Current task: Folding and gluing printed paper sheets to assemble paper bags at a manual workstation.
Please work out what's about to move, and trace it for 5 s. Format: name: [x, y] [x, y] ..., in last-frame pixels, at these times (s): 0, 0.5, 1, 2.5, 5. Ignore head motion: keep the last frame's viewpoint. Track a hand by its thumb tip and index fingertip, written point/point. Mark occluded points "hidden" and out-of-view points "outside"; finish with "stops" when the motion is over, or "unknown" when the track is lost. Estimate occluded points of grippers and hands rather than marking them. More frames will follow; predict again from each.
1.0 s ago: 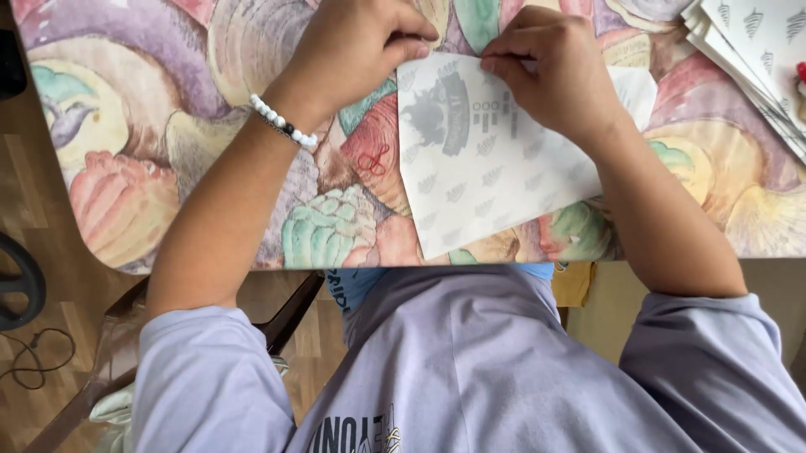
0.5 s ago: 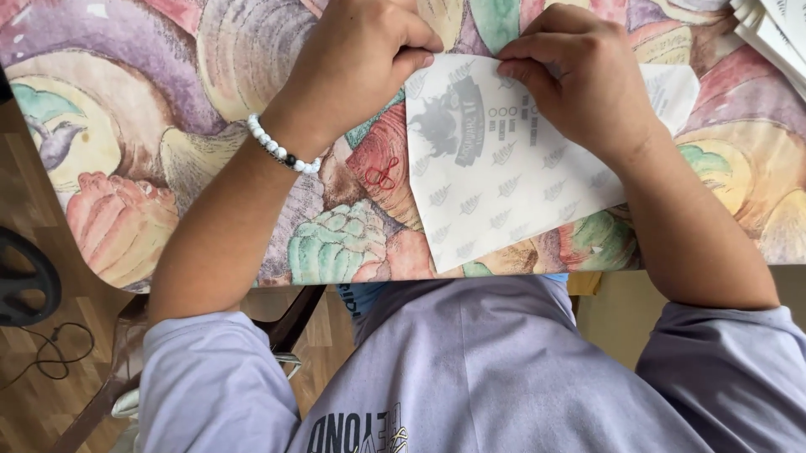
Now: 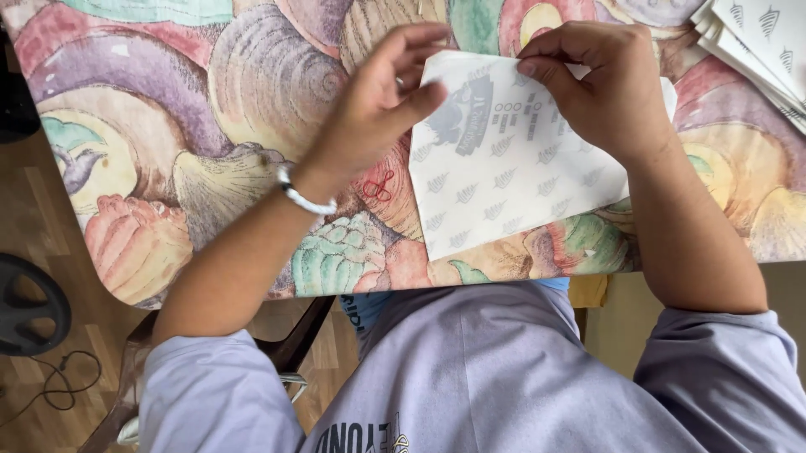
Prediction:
left hand: [443, 92]/[449, 39] [445, 86]/[452, 84] [449, 84]/[447, 83] [410, 60]/[414, 82] [420, 63]/[427, 74]
right hand: [526, 58]/[527, 61] [489, 74]/[498, 68] [492, 73]/[498, 74] [503, 66]/[497, 74] [517, 87]/[528, 99]

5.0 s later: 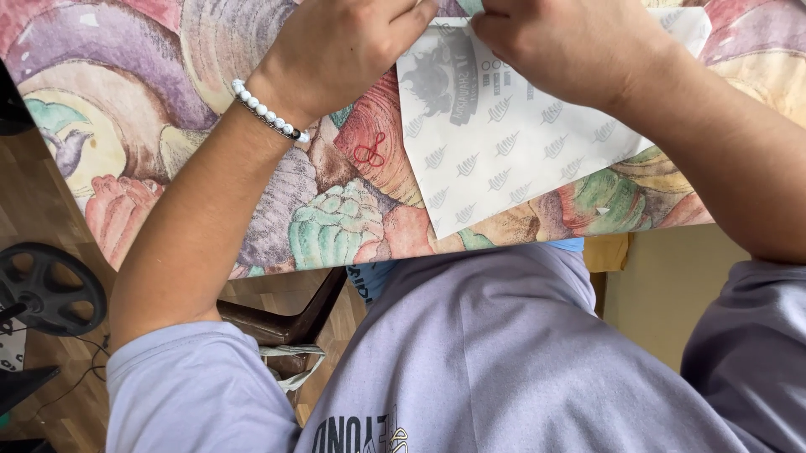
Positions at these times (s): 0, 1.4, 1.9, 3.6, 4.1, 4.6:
left hand: [404, 4]/[413, 18] [400, 56]/outside [434, 75]/[462, 17] [456, 82]/[512, 19] [450, 90]/[510, 21] [457, 85]/[516, 25]
right hand: [518, 28]/[530, 40] [487, 35]/[476, 34] [525, 25]/[533, 36] unknown

